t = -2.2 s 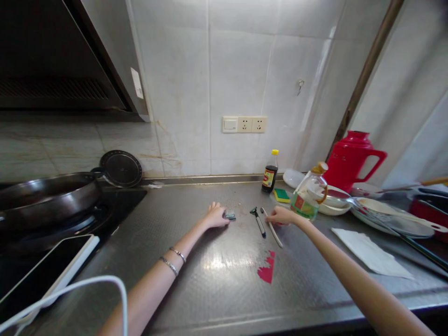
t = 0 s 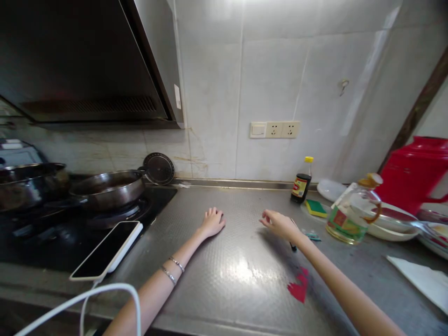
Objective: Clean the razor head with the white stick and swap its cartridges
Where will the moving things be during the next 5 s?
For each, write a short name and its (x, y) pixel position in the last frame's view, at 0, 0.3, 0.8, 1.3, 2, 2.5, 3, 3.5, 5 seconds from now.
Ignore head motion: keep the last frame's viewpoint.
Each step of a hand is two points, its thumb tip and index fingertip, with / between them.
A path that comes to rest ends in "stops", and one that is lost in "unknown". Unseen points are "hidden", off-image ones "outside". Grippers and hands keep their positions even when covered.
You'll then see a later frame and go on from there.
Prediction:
black and silver razor handle: (293, 246) (293, 246) (293, 246) (293, 246) (293, 246) (288, 231) (279, 225) (254, 225) (229, 223)
dark teal razor cartridge: (282, 220) (282, 220) (282, 220) (282, 220) (282, 220) (281, 220) (270, 210) (246, 211) (229, 210)
left hand: (224, 221)/(223, 215) (225, 220)/(224, 215) (224, 220)/(224, 216) (223, 220)/(224, 216) (223, 220)/(223, 214) (222, 220)/(223, 215) (230, 215)/(231, 216) (258, 226)/(250, 236) (233, 219)/(228, 222)
right hand: (262, 220)/(263, 219) (256, 225)/(258, 228) (257, 225)/(258, 227) (258, 225)/(259, 227) (291, 229)/(296, 234) (291, 239)/(296, 243) (277, 231)/(283, 239) (254, 234)/(258, 237) (305, 247)/(312, 256)

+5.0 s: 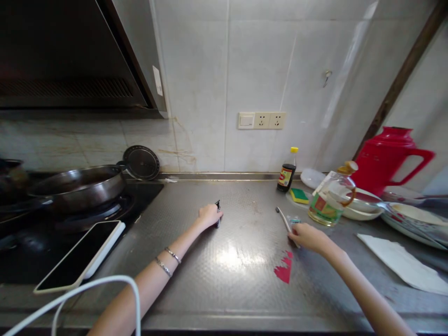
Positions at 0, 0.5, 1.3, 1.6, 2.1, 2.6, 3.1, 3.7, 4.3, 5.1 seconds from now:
white toothbrush-like stick: (288, 225) (278, 221) (230, 216) stops
clear case of teal razor cartridges: (295, 220) (295, 220) (295, 220) (295, 220) (296, 221) (297, 222) (276, 216) (251, 219) (240, 212) (240, 214)
left hand: (222, 211)/(217, 215) (212, 211)/(209, 219) (220, 211)/(216, 216) (219, 211)/(216, 216) (207, 206)/(206, 211) (208, 203)/(207, 209) (235, 215)/(233, 204) (249, 227)/(250, 214) (239, 219)/(236, 213) (208, 202)/(206, 194)
right hand: (290, 233)/(296, 241) (281, 229)/(285, 237) (230, 226)/(233, 229) (229, 225)/(233, 228) (276, 216)/(267, 212) (302, 227)/(296, 216) (283, 222)/(278, 207) (260, 227)/(252, 207) (264, 226)/(256, 208) (268, 207)/(262, 200)

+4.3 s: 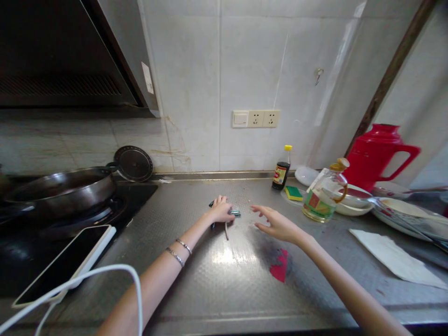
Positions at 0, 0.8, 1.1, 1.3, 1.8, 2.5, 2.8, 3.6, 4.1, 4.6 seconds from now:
black and silver razor handle: (212, 217) (212, 217) (212, 217) (212, 217) (212, 217) (212, 217) (212, 217) (212, 212) (219, 199) (224, 205)
dark teal razor cartridge: (211, 203) (211, 203) (211, 203) (211, 203) (211, 203) (211, 203) (211, 203) (211, 204) (219, 187) (225, 190)
left hand: (234, 219)/(232, 213) (203, 203)/(201, 194) (192, 204)/(192, 199) (195, 204)/(194, 199) (197, 205)/(197, 202) (197, 206)/(198, 202) (197, 204)/(196, 199) (213, 219)/(210, 221) (220, 209)/(216, 217) (214, 206)/(209, 217)
right hand: (258, 225)/(251, 207) (263, 205)/(257, 199) (263, 207)/(259, 203) (264, 207)/(259, 203) (264, 207)/(259, 203) (264, 207)/(259, 203) (264, 207)/(258, 203) (263, 207)/(259, 204) (231, 194)/(224, 200) (223, 195)/(220, 202)

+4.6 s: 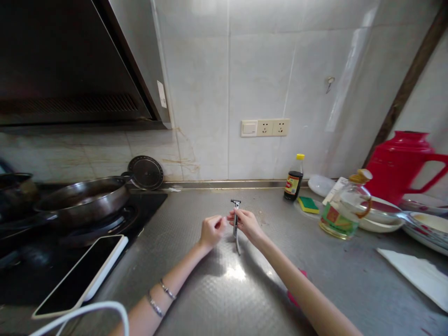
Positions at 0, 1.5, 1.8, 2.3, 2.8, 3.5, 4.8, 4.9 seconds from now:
black and silver razor handle: (236, 218) (235, 231) (235, 230) (238, 226) (237, 225) (248, 221) (241, 217) (239, 217)
dark teal razor cartridge: (236, 201) (230, 218) (230, 217) (234, 213) (235, 211) (224, 218) hidden hidden
left hand: (225, 219)/(220, 231) (226, 208)/(237, 211) (228, 207)/(238, 212) (232, 213)/(238, 210) (232, 212)/(238, 208) (226, 227)/(228, 211) (244, 226)/(243, 214) (245, 225)/(244, 216)
right hand: (234, 207)/(231, 214) (234, 216)/(233, 230) (234, 216)/(234, 229) (237, 212)/(238, 227) (236, 211)/(235, 226) (248, 205)/(242, 214) (240, 214)/(239, 210) (238, 215)/(238, 212)

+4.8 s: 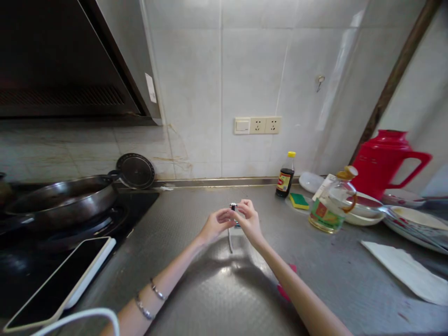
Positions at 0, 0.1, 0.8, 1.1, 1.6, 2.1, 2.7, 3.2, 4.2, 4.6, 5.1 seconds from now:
black and silver razor handle: (234, 215) (231, 215) (218, 212) (220, 213) (221, 218) (225, 224) stops
white toothbrush-like stick: (230, 240) (230, 240) (230, 240) (227, 234) (232, 206) (244, 210) (238, 221) (241, 224) (249, 222) stops
left hand: (236, 224)/(235, 212) (236, 223)/(236, 214) (224, 213)/(224, 214) (225, 215)/(225, 215) (229, 221)/(227, 219) (233, 230)/(232, 229) (233, 231)/(233, 232) (233, 232)/(233, 233) (232, 230)/(231, 232) (234, 232)/(233, 233) (232, 228)/(231, 231)
right hand: (232, 212)/(231, 208) (230, 213)/(230, 210) (228, 228)/(232, 232) (226, 231)/(228, 234) (237, 216)/(238, 226) (268, 220)/(254, 211) (269, 226)/(254, 217) (268, 231)/(256, 222) (277, 228)/(264, 218) stops

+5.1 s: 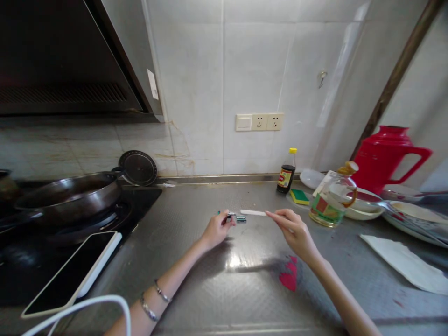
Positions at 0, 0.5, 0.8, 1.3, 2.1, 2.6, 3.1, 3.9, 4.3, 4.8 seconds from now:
white toothbrush-like stick: (257, 213) (258, 212) (246, 216) (245, 215) (246, 216) (246, 212) (246, 214) (253, 213) (252, 210) (250, 200)
right hand: (278, 222)/(266, 213) (278, 221)/(267, 212) (268, 224)/(256, 216) (268, 223)/(255, 215) (269, 223)/(258, 216) (268, 219)/(257, 211) (266, 222)/(255, 214) (271, 219)/(260, 212) (268, 215)/(258, 209) (268, 204)/(258, 198)

